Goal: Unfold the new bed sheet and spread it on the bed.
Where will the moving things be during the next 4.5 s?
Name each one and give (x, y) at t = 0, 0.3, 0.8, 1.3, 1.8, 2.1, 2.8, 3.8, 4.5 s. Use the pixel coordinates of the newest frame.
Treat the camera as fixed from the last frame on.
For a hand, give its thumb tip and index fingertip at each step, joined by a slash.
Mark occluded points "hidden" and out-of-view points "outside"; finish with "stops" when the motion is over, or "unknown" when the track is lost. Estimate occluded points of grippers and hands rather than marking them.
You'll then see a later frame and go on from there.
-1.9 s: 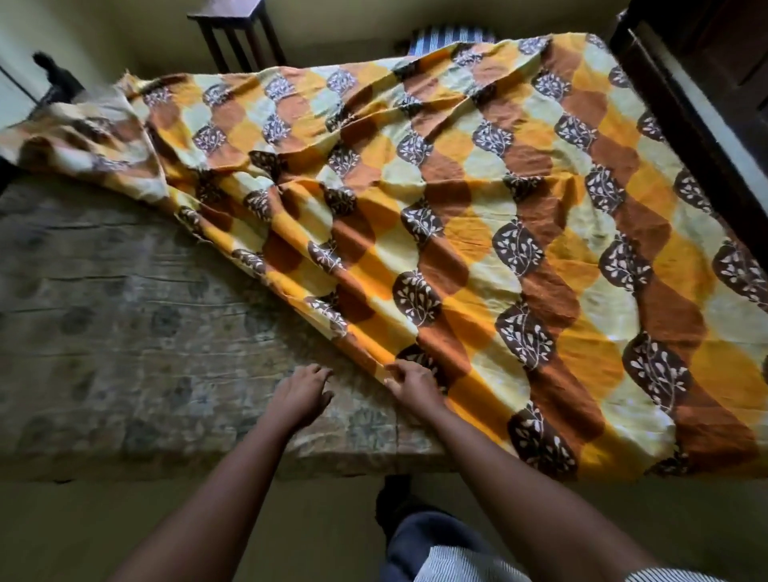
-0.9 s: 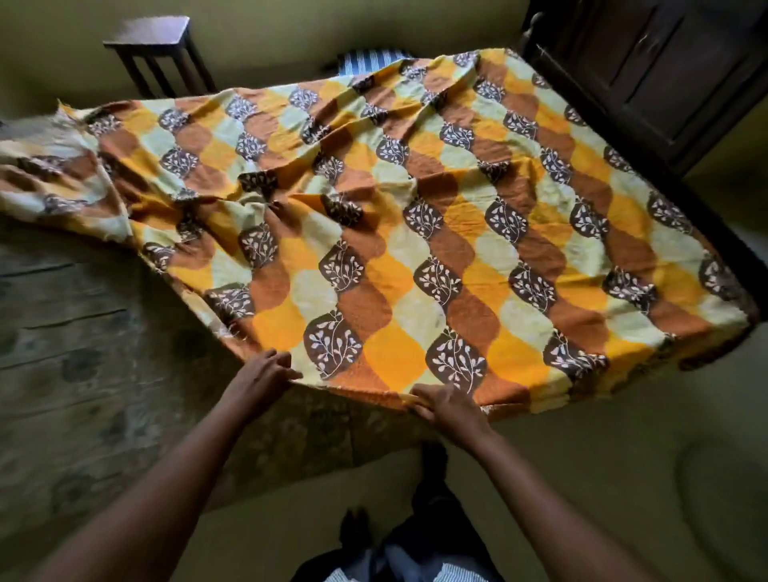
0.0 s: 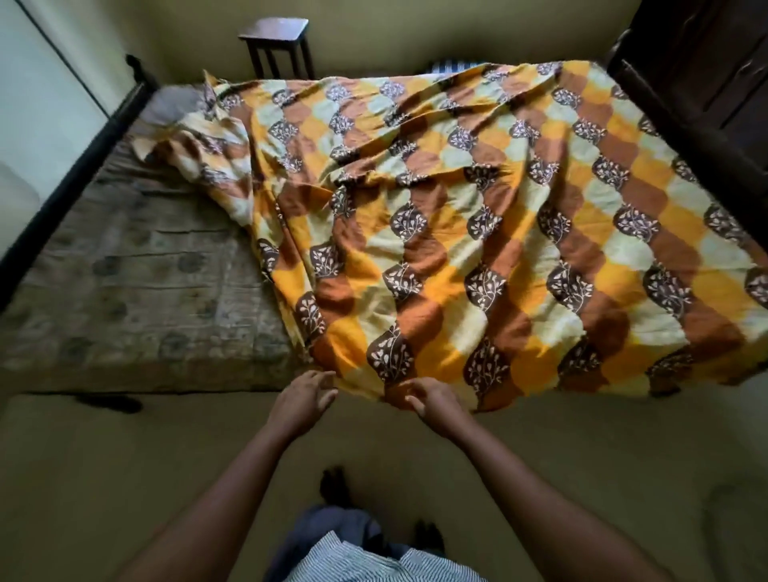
orange and brown patterned bed sheet: (480, 222) (461, 218) (461, 218) (318, 148) (278, 142) (273, 162) (237, 147) (230, 124) (203, 199)
left hand: (336, 388)/(334, 368) (247, 330)/(247, 322) (152, 220)/(156, 226) (176, 183)/(179, 185) (139, 177)/(129, 187) (104, 234)/(105, 240) (155, 190)/(159, 194) (134, 199)/(136, 192) (40, 341)/(30, 337)
right hand: (405, 396)/(400, 383) (318, 318)/(315, 311) (225, 188)/(231, 195) (238, 171)/(254, 177) (167, 187)/(164, 189) (174, 188)/(172, 190) (203, 192)/(214, 187) (143, 201)/(147, 196) (144, 353)/(154, 340)

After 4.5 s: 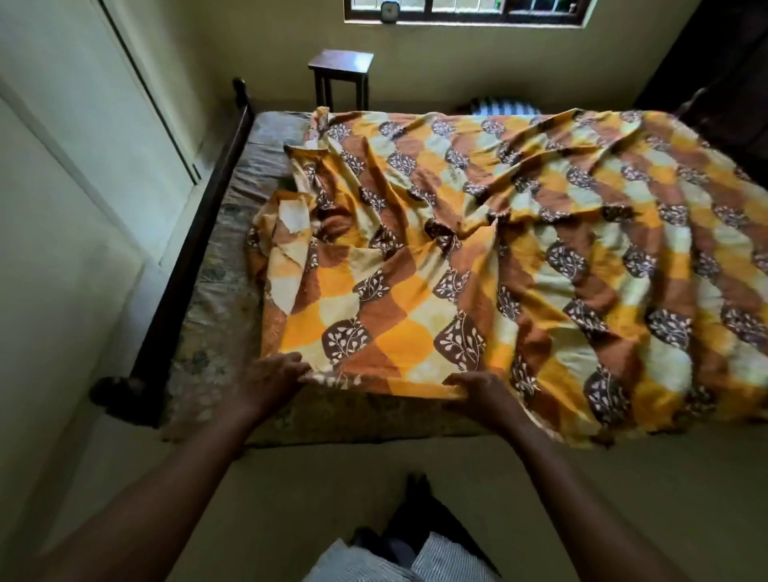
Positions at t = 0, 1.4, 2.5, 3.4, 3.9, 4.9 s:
orange and brown patterned bed sheet: (528, 246) (479, 247) (334, 213) (327, 219) (282, 248) (238, 260)
left hand: (304, 394)/(298, 391) (305, 376)/(296, 367) (211, 351)/(203, 365) (204, 341)/(199, 362) (89, 446)/(95, 447) (4, 379)/(18, 374)
right hand: (446, 408)/(445, 392) (366, 347)/(358, 341) (210, 294)/(203, 298) (189, 329)/(197, 336) (142, 371)/(153, 371) (162, 353)/(155, 357)

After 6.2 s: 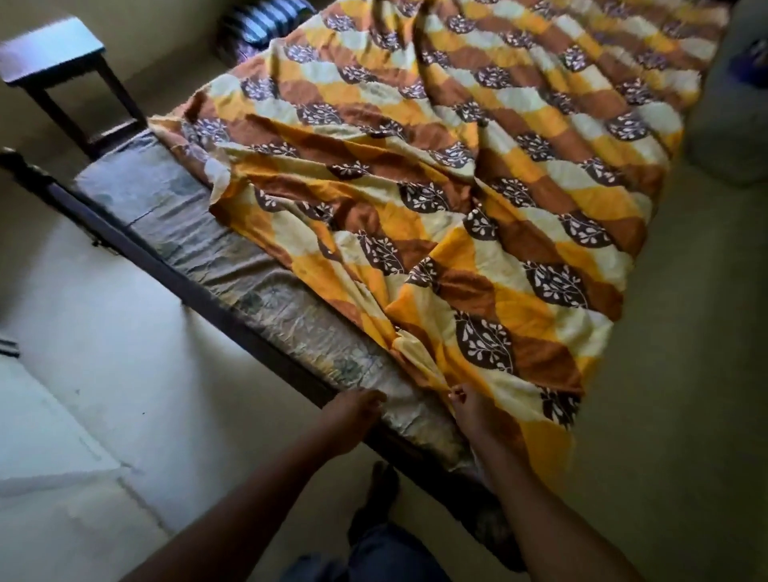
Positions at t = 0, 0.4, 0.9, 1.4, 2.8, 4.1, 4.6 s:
orange and brown patterned bed sheet: (462, 180) (437, 143) (406, 108) (391, 109) (234, 80) (186, 27) (145, 25)
left hand: (385, 404)/(391, 387) (421, 384)/(427, 366) (421, 395)/(426, 383) (330, 296)/(354, 280) (137, 226)/(141, 228) (71, 173)/(80, 164) (69, 142)/(90, 136)
right hand: (455, 393)/(456, 390) (488, 407)/(486, 426) (414, 388)/(420, 384) (402, 394)/(423, 386) (186, 251)/(194, 237) (136, 176)/(133, 165) (84, 152)/(99, 145)

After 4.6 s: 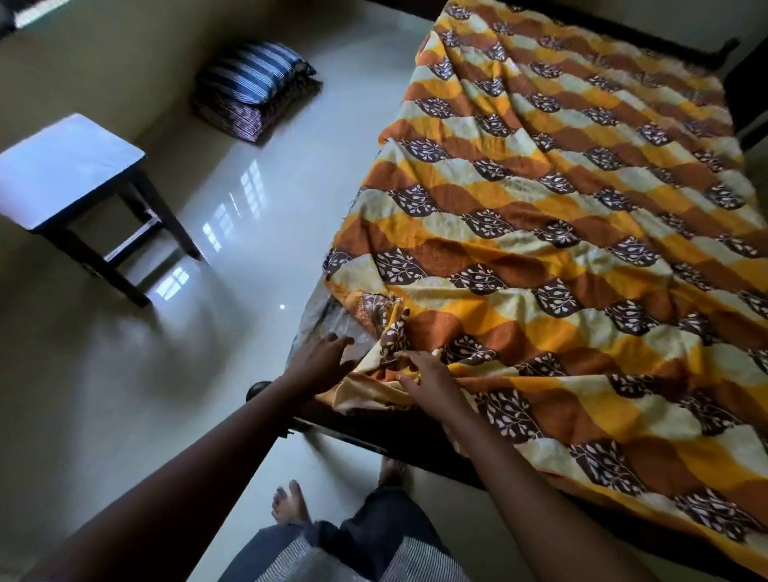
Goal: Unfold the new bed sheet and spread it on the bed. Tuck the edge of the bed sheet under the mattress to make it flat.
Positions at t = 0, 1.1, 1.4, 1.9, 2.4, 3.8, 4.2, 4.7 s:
orange and brown patterned bed sheet: (558, 240) (374, 215) (343, 228) (308, 236) (364, 188) (370, 160) (387, 134) (424, 99)
left hand: (357, 355)/(354, 333) (223, 311)/(234, 314) (201, 348)/(204, 351) (175, 386)/(182, 384) (218, 288)/(225, 298) (280, 220)/(283, 229) (297, 195)/(300, 200) (341, 164)/(344, 170)
right hand: (398, 369)/(394, 349) (261, 319)/(254, 309) (242, 299)/(257, 285) (198, 316)/(198, 311) (290, 243)/(289, 245) (291, 196)/(292, 197) (309, 174)/(306, 173) (377, 145)/(370, 151)

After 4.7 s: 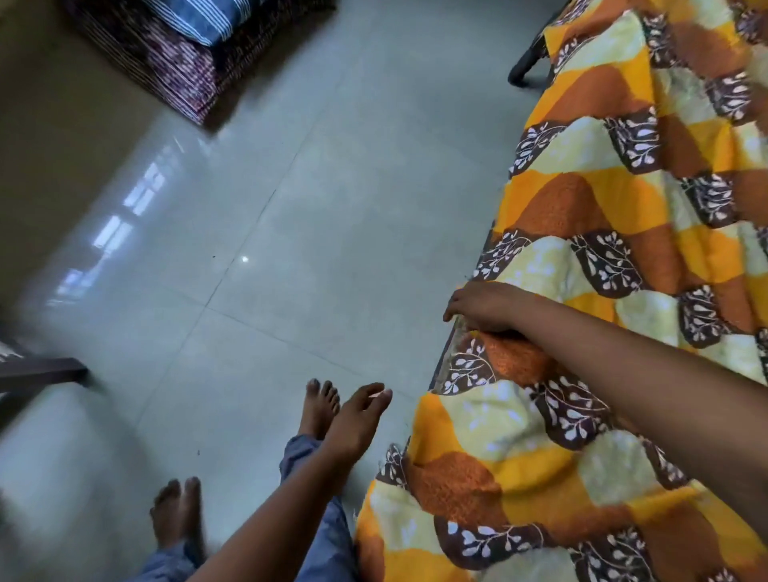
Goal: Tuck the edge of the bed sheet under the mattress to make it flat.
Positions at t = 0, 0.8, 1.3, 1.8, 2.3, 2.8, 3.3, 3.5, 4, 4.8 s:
orange and brown patterned bed sheet: (624, 300) (570, 239) (579, 224) (690, 78) (628, 83) (603, 48) (631, 19) outside outside outside
left hand: (386, 396)/(387, 390) (391, 324)/(397, 336) (388, 313)/(378, 310) (466, 163)/(458, 168) (480, 137)/(470, 149) (487, 113)/(493, 133) (497, 50)/(495, 85) (545, 2)/(535, 27) outside outside
right hand: (464, 324)/(442, 315) (406, 275)/(404, 270) (408, 254)/(395, 241) (545, 116)/(531, 121) (510, 128)/(523, 136) (469, 96)/(463, 95) (500, 15)/(489, 20) outside outside outside

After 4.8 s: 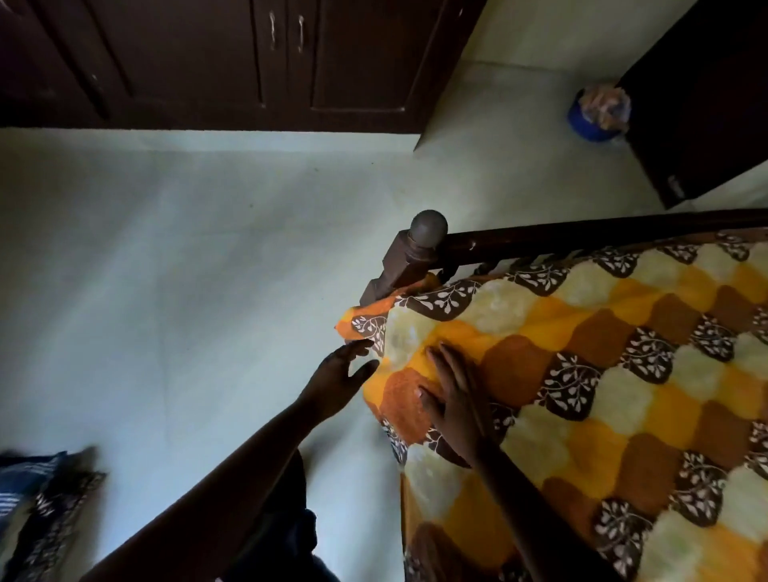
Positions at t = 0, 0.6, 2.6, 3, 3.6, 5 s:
orange and brown patterned bed sheet: (594, 402) (537, 433) hidden (433, 440) (441, 421) (454, 440)
left hand: (375, 362)/(373, 342) (398, 322)/(402, 313) unknown

